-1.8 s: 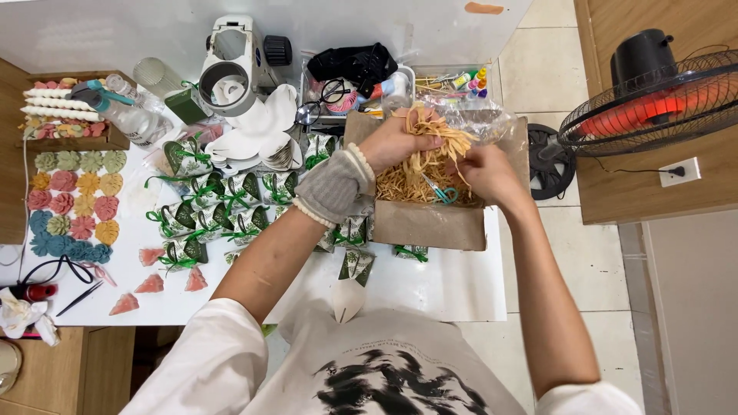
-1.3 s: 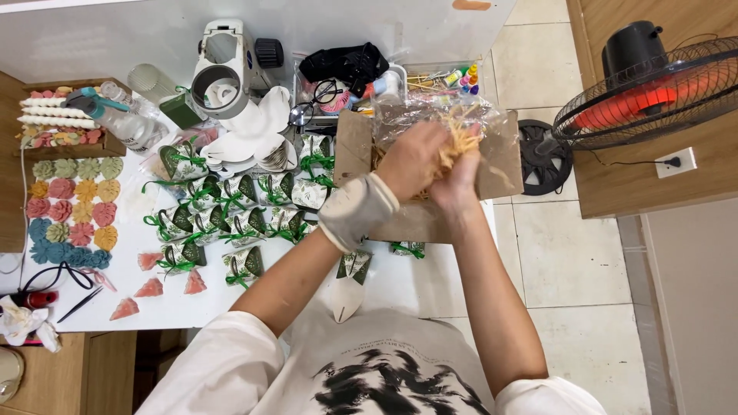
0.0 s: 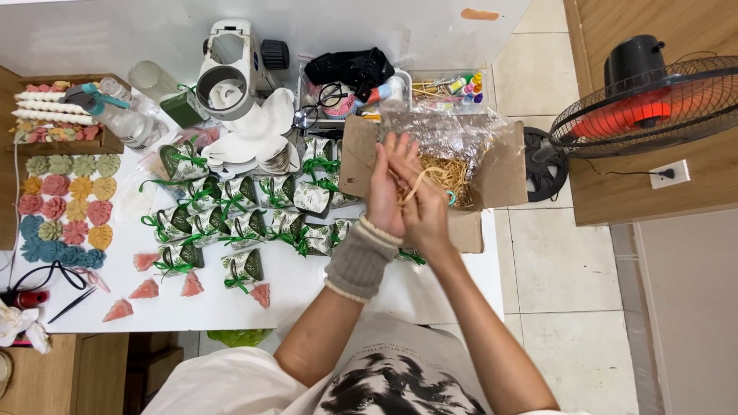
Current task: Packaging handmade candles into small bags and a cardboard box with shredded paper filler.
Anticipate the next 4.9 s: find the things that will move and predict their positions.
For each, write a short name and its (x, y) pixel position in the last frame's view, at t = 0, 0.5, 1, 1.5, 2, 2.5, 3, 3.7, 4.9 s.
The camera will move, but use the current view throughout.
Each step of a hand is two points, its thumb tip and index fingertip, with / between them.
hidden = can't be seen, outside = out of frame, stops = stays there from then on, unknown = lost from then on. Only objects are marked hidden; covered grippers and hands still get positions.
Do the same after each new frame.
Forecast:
wad of tan shredded paper: (409, 188) (392, 172) (394, 177) (397, 182) (368, 202) hidden hidden hidden (330, 232)
left hand: (377, 146)/(399, 130) (387, 145)/(412, 135) (362, 156)/(399, 142) (377, 157)/(409, 144) (346, 161)/(382, 139) (326, 174)/(359, 144) (252, 210)/(269, 173) (255, 226)/(281, 188) (312, 202)/(333, 187)
right hand: (406, 178)/(396, 155) (394, 185)/(394, 145) (391, 164)/(389, 133) (405, 164)/(397, 132) (367, 190)/(359, 152) (342, 204)/(325, 167) (275, 248)/(256, 220) (280, 249)/(253, 220) (311, 214)/(302, 185)

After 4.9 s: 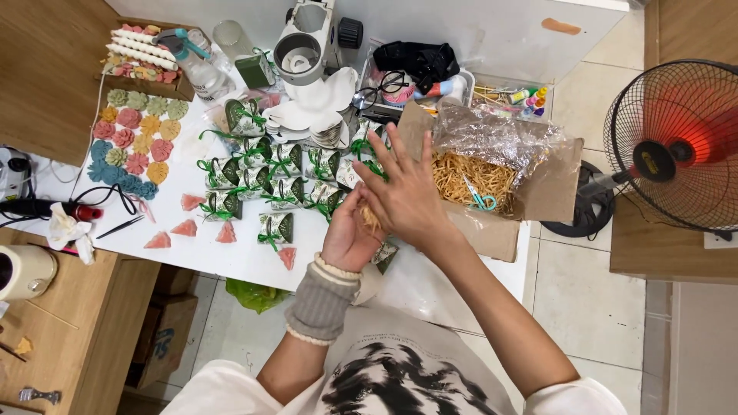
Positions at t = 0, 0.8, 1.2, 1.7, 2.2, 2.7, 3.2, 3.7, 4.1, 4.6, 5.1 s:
green and white paper gift box: (382, 256) (382, 256) (382, 256) (382, 251) (342, 203) (344, 205) (356, 237) (441, 237) stops
wad of tan shredded paper: (369, 217) (386, 214) (424, 215) (437, 217) (383, 203) hidden hidden hidden hidden hidden hidden
small teal-handled scissors: (482, 199) (482, 199) (482, 199) (482, 199) (482, 199) (482, 199) (482, 199) (481, 202) (475, 200) (511, 206) (514, 195)
left hand: (356, 184)/(379, 174) (346, 205)/(368, 201) (364, 277)/(386, 232) (372, 270)/(378, 237) (376, 215)/(372, 188) (376, 215)/(372, 191) (363, 259)/(350, 229) (457, 198)/(465, 193) (485, 180)/(495, 177) (477, 157)/(491, 149) (474, 150)/(486, 152)
right hand: (356, 194)/(354, 164) (396, 211)/(389, 200) (435, 209)/(426, 203) (447, 212)/(440, 208) (398, 218)/(396, 208) (418, 244)/(388, 214) (479, 209)/(471, 201) (483, 207)/(498, 202) (488, 206)/(492, 205) (511, 209)/(543, 188) (517, 204)/(530, 199)

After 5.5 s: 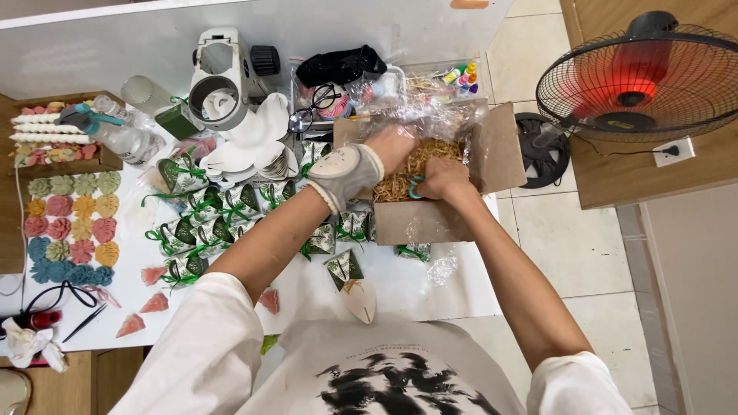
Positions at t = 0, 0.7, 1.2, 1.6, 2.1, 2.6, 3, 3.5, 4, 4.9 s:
wad of tan shredded paper: hidden (418, 153) (413, 149) (417, 151) (406, 136) (435, 180) (422, 181) (386, 170) hidden hidden
small teal-handled scissors: (416, 187) (417, 177) (420, 176) (422, 173) (435, 186) (429, 180) (420, 173) (401, 157) stops
left hand: (397, 152)/(406, 152) (395, 155)/(398, 152) (392, 147)/(405, 144) (392, 148)/(401, 156) (416, 139)/(417, 142) (433, 181)/(435, 165) (428, 211)/(427, 169) (370, 154)/(403, 147) (362, 156)/(388, 138) (361, 153)/(386, 140)
right hand: (417, 194)/(436, 187) (420, 184)/(440, 175) (415, 190)/(439, 180) (426, 177)/(440, 175) (443, 175)/(446, 174) (450, 139)/(421, 147) (439, 143)/(425, 160) (385, 171)/(382, 171) (380, 173)/(378, 139) (370, 182)/(365, 155)

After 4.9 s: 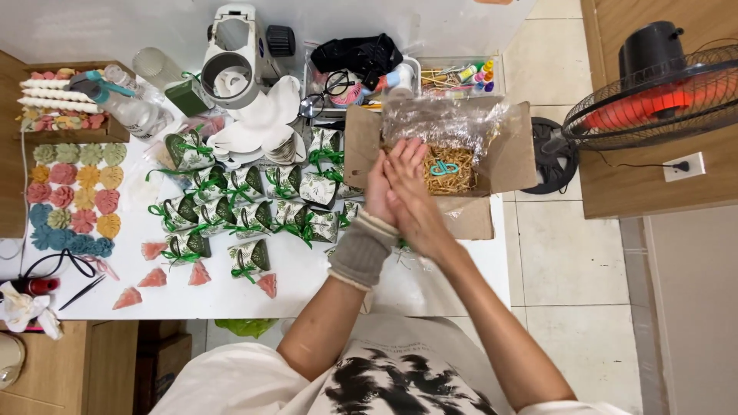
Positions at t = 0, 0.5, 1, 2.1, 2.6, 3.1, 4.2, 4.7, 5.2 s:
wad of tan shredded paper: hidden hidden hidden hidden hidden (373, 248) (342, 246) (348, 218) (337, 217)
left hand: (382, 153)/(407, 141) (377, 168)/(393, 176) (373, 257)/(372, 251) (379, 268)/(380, 258) (377, 267)/(379, 255) (382, 236)/(385, 239) (347, 217)/(346, 224) (355, 184)/(356, 190) (340, 189)/(341, 196)
right hand: (391, 185)/(387, 156) (441, 161)/(438, 140) (414, 263)/(412, 251) (469, 196)/(440, 152) (427, 161)/(438, 164) (400, 213)/(403, 186) (402, 277)/(401, 274) (416, 199)/(408, 170) (386, 232)/(383, 228)

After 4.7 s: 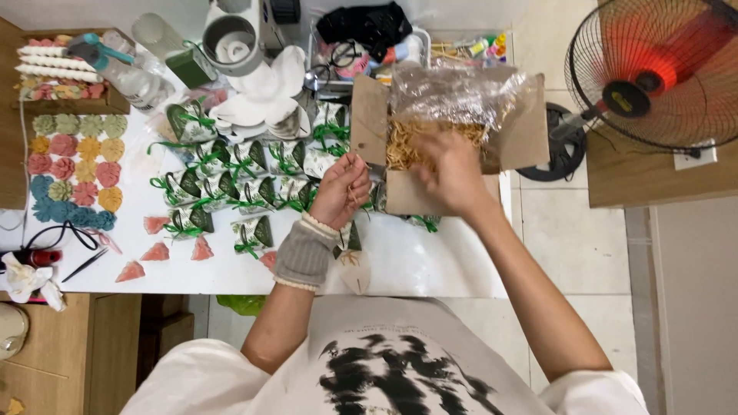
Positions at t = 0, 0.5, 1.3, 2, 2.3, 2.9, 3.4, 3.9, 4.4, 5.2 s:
wad of tan shredded paper: (349, 191) (339, 191) hidden hidden hidden hidden (357, 134) (378, 140) (409, 151) (452, 148)
left hand: (358, 157)/(359, 163) (343, 162)/(343, 169) (444, 127)/(445, 123) (371, 104)/(404, 86) (363, 112)/(396, 99) (373, 119)/(399, 97) (349, 116)/(364, 91) (325, 237)/(316, 226) (322, 245)/(323, 244) (444, 131)/(450, 125)
right hand: (420, 175)/(413, 143) (388, 208)/(385, 204) (459, 116)/(430, 110) (379, 123)/(368, 93) (378, 142)/(373, 103) (367, 127)/(364, 89) (353, 147)/(346, 118) (380, 134)/(377, 126) (416, 143)/(412, 137) (455, 141)/(448, 122)

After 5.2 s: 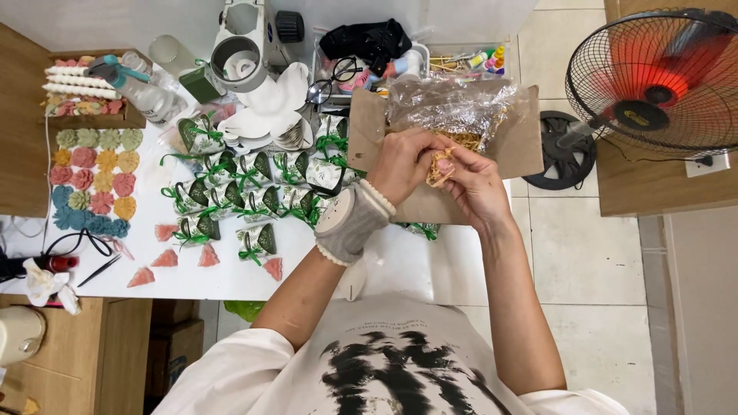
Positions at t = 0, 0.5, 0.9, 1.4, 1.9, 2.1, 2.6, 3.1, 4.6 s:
green and white paper gift box: (352, 278) (352, 278) (347, 237) (359, 153) (416, 96) (406, 89) (407, 97) (352, 112) (339, 149)
wad of tan shredded paper: (439, 167) (445, 148) (452, 144) (451, 138) hidden hidden hidden (354, 119) (348, 155)
left hand: (431, 151)/(437, 145) (381, 183)/(379, 172) (349, 257)/(345, 213) (365, 164)/(353, 128) (424, 107)/(416, 94) (415, 93)/(409, 81) (414, 88)/(409, 82) (345, 88)/(340, 86) (343, 136)/(337, 123)
right hand: (442, 161)/(437, 142) (453, 143)/(446, 134) (461, 142)/(454, 132) (461, 131)/(457, 122) (426, 151)/(414, 138) (430, 141)/(405, 124) (451, 123)/(415, 115) (432, 216)/(421, 167) (448, 154)/(440, 144)

